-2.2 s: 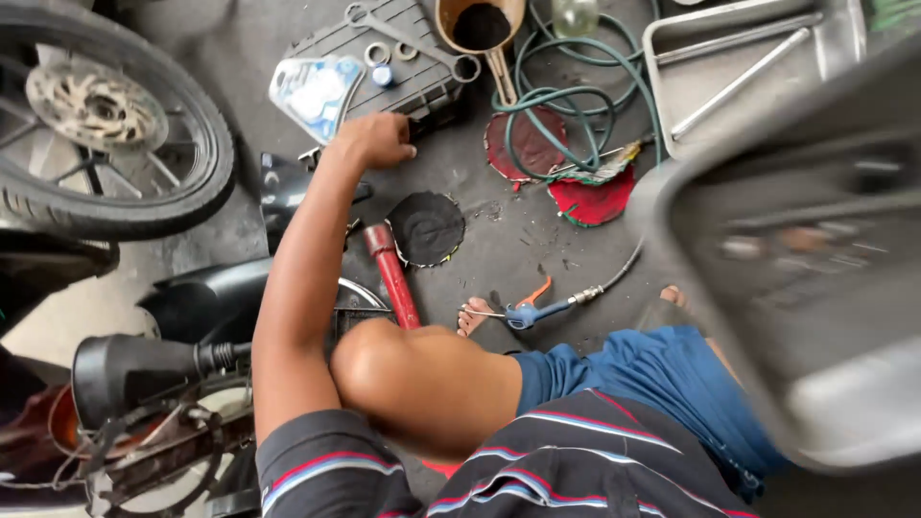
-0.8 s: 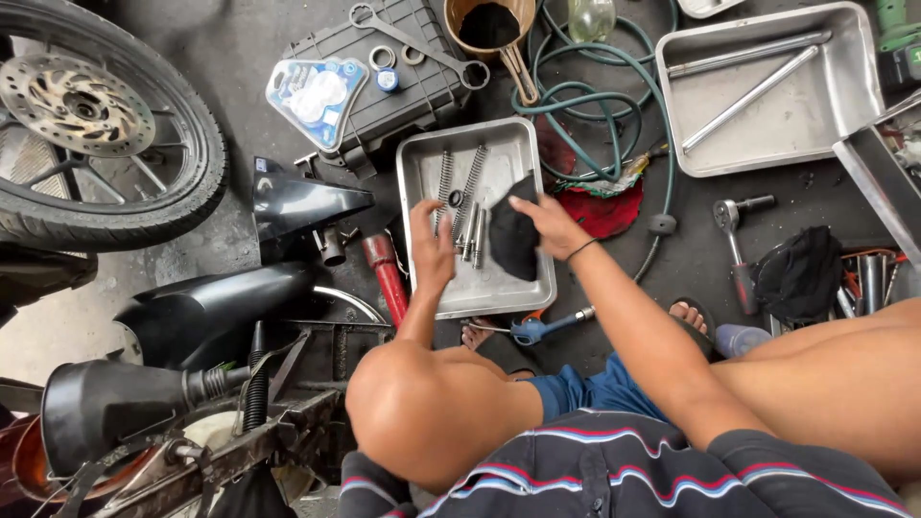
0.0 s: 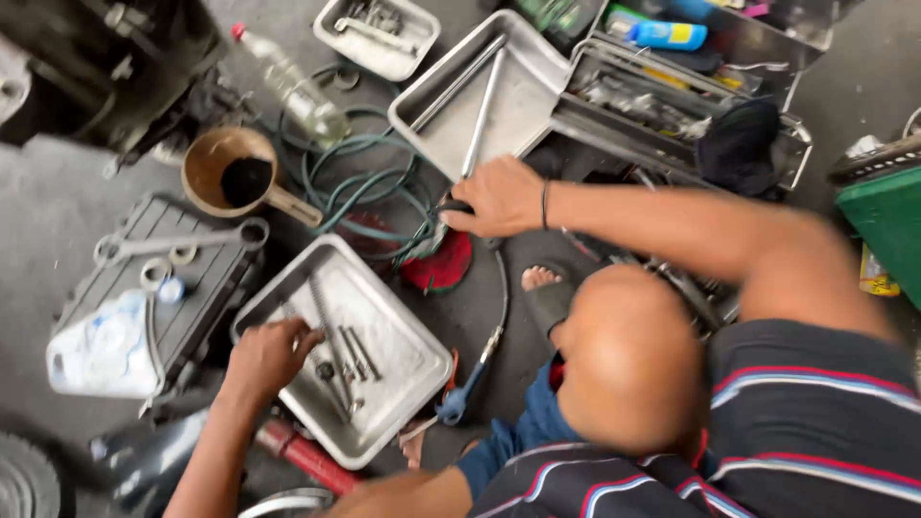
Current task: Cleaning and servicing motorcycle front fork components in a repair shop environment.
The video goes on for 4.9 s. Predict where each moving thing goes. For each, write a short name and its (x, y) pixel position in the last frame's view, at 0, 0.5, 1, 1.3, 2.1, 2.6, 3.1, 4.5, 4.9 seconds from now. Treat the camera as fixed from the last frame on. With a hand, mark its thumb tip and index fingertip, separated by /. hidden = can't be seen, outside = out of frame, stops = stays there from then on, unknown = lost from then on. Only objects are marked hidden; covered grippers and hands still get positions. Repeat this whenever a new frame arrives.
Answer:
black wiping rag: (455, 207) (485, 155) (511, 154) (511, 154) (511, 154) hidden hidden (423, 358) (353, 370)
dark fork outer tube: (633, 115) (633, 115) (633, 124) (637, 131) (575, 169) (370, 254) outside (324, 398) (332, 399)
dark navy cloth: (741, 147) (741, 147) (741, 144) (773, 148) (769, 146) (769, 146) (769, 146) hidden hidden
left hand: (322, 339)/(307, 344) (534, 163)/(528, 162) (649, 123)/(660, 113) (629, 129)/(652, 110) (563, 193)/(567, 152) (421, 262)/(413, 288) outside (339, 396)/(293, 370) (350, 394)/(303, 369)
right hand: (446, 222)/(475, 208) (509, 171)/(501, 160) (705, 184)/(726, 169) (742, 184)/(758, 172) (623, 149)/(630, 114) (434, 196)/(466, 172) (444, 174)/(438, 171) (430, 347)/(387, 348) (388, 354)/(317, 360)

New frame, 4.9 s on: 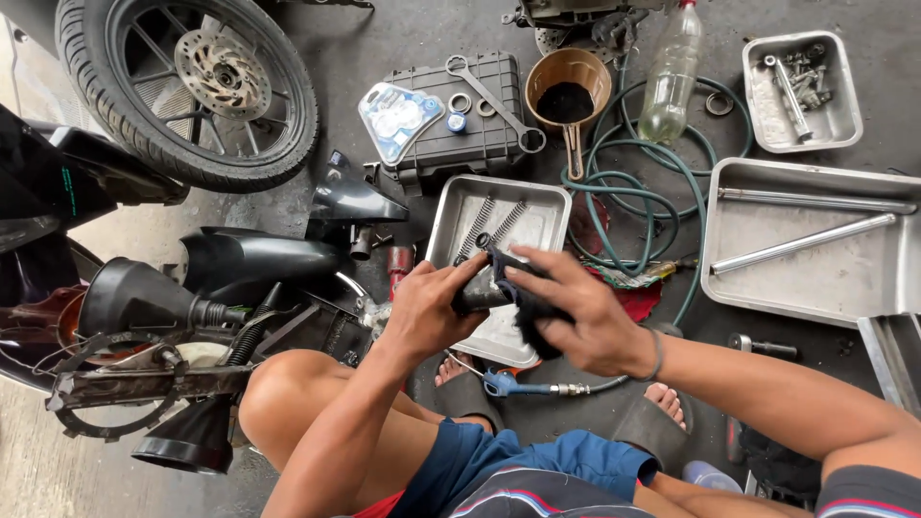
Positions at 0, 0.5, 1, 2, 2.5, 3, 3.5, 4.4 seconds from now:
black wiping rag: (532, 302) (574, 304) (562, 301) (561, 302) (547, 298) (555, 311) (542, 299) (575, 273)
dark fork outer tube: (472, 292) (477, 293) (482, 295) (481, 292) (486, 287) (492, 288) (484, 284) (480, 291)
left hand: (486, 304)/(488, 257) (480, 314)/(490, 264) (488, 313)/(495, 264) (490, 299)/(495, 255) (491, 293)/(497, 251) (509, 310)/(501, 275) (504, 299)/(491, 282) (470, 287)/(481, 267)
right hand: (547, 317)/(511, 267) (588, 282)/(544, 275) (560, 299)/(557, 244) (544, 295)/(523, 277) (523, 344)/(530, 264) (532, 295)/(517, 276) (533, 290)/(529, 275) (565, 256)/(558, 254)

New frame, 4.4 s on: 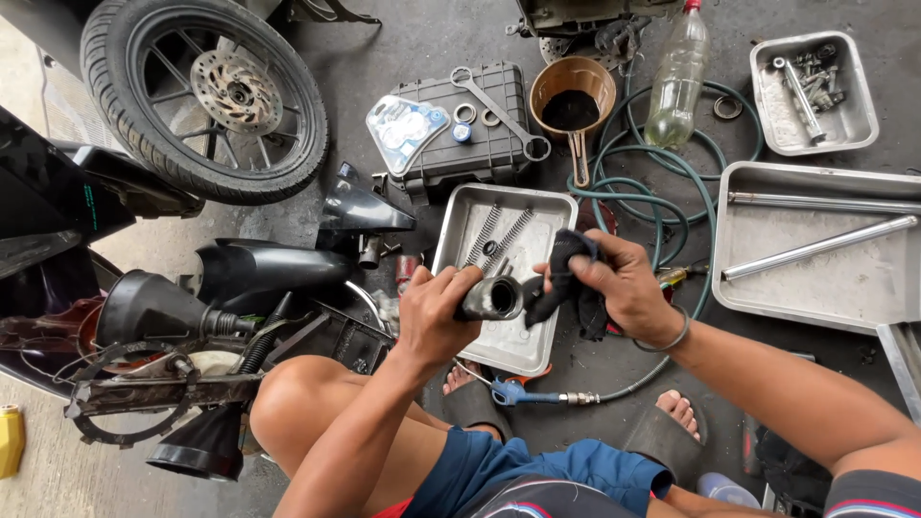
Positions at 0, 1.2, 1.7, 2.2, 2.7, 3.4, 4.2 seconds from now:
black wiping rag: (571, 281) (575, 323) (605, 330) (580, 345) (609, 312) (613, 312) (623, 323)
dark fork outer tube: (482, 299) (446, 308) (472, 321) (467, 329) (519, 369) (519, 365) (503, 328)
left hand: (472, 296)/(482, 275) (477, 313)/(500, 293) (502, 336)/(520, 268) (509, 351)/(512, 329) (532, 387)/(530, 353) (523, 396)/(538, 370) (522, 350)/(519, 340)
right hand: (564, 264)/(558, 262) (538, 331)/(542, 328) (557, 343)/(541, 330) (550, 365)/(566, 354) (570, 387)/(542, 374) (552, 388)/(545, 371) (550, 348)/(541, 335)

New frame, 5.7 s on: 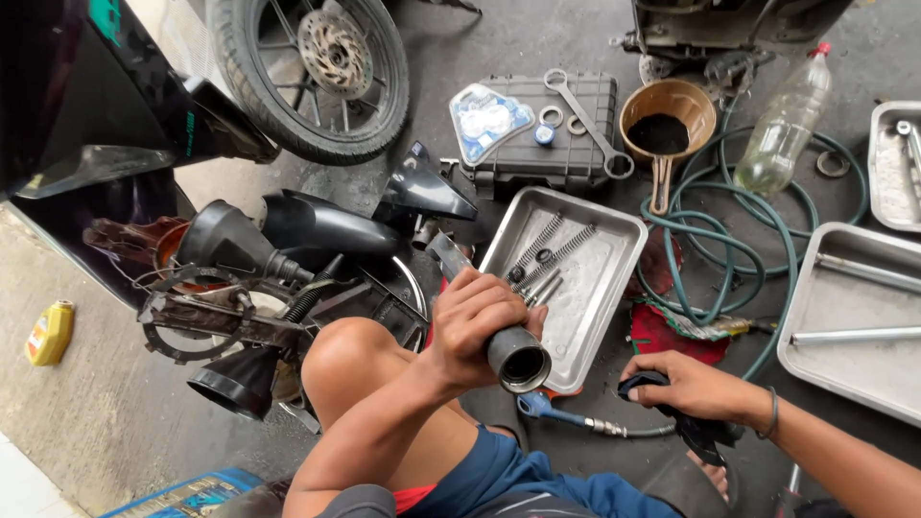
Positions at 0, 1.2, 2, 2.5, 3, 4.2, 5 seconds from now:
black wiping rag: (691, 420) (656, 337) (911, 329) stops
dark fork outer tube: (492, 319) (498, 307) (537, 279) (664, 277) (651, 298) (624, 337) (598, 320)
black rubber seal ring: (517, 273) (517, 273) hidden hidden hidden (638, 316) (583, 302)
left hand: (544, 304)/(518, 325) (530, 332)/(540, 315) (581, 285)/(571, 281) (534, 245)/(538, 235) (518, 266)/(522, 254) (610, 346)/(632, 303) (614, 339)/(621, 290)
right hand: (628, 394)/(627, 394) (602, 374)/(585, 353) (752, 327)/(787, 262) (634, 296)/(650, 296) (633, 310)/(650, 307) (619, 376)/(629, 348) (585, 360)/(587, 326)

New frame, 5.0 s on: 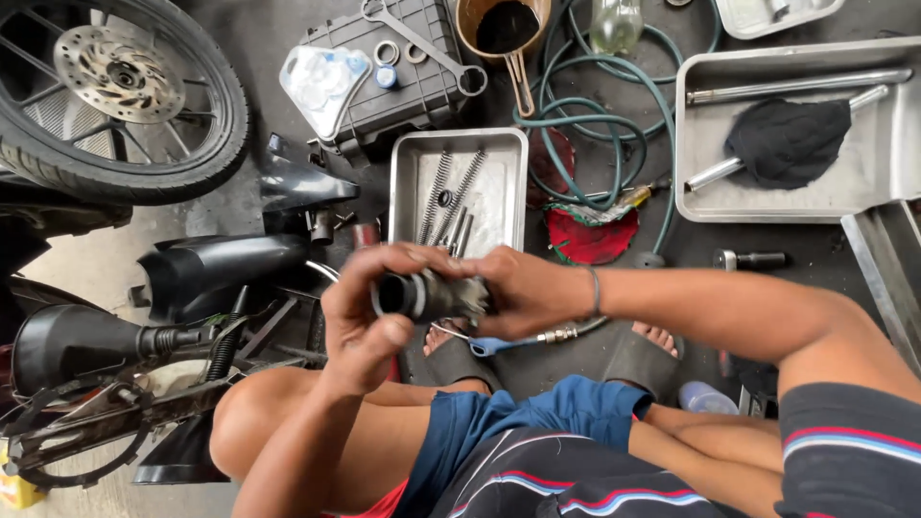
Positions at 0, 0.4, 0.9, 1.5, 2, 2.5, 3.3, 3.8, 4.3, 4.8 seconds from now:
dark fork outer tube: (432, 296) (303, 339) (362, 274) (398, 235) (412, 255) (398, 279) (392, 306) (368, 299) (373, 286) (373, 268)
ball-peen hammer: hidden hidden (826, 495) (795, 468) (897, 463) (588, 334) (535, 295) (562, 249) (484, 261) (464, 295)
black rubber seal ring: (391, 295) (242, 394) hidden hidden (451, 257) (433, 295) (401, 365) (313, 324) (324, 266) (328, 242)
left hand: (411, 334)/(427, 265) (319, 348)/(289, 330) unknown
right hand: (455, 327)/(443, 295) (450, 286)/(381, 164) (756, 454)/(747, 463) (775, 474)/(812, 471) (861, 456)/(871, 475) (579, 387)/(576, 299) (542, 348)/(553, 295) (550, 310)/(572, 320) (508, 301)/(538, 265) (504, 333)/(516, 276)

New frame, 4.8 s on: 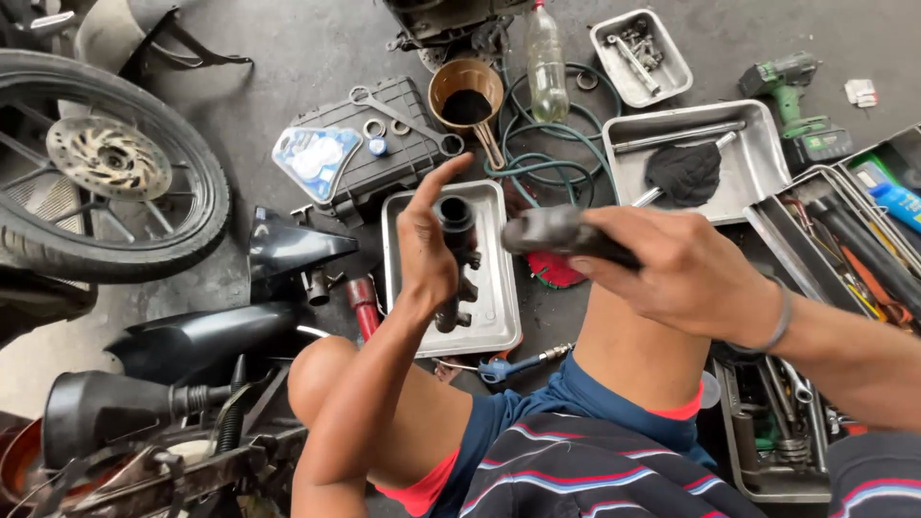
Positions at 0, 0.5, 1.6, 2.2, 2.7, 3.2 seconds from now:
dark fork outer tube: (455, 252) (427, 238) (479, 263) (492, 258) stops
dark fork outer tube: (871, 252) (871, 252) (871, 252) (871, 252) (861, 261) (831, 217)
ball-peen hammer: (564, 236) (753, 490) hidden hidden (790, 374) (790, 374)
left hand: (424, 219)/(471, 155) (459, 218)/(452, 197) (488, 318)/(487, 319) (510, 308)/(498, 303) (483, 244)/(469, 248) (725, 238)/(712, 203)
right hand: (592, 264)/(593, 222) (732, 473)/(738, 475) (747, 371)/(750, 378) (744, 260)/(742, 252) (857, 284)/(891, 276) (835, 260)/(864, 236)

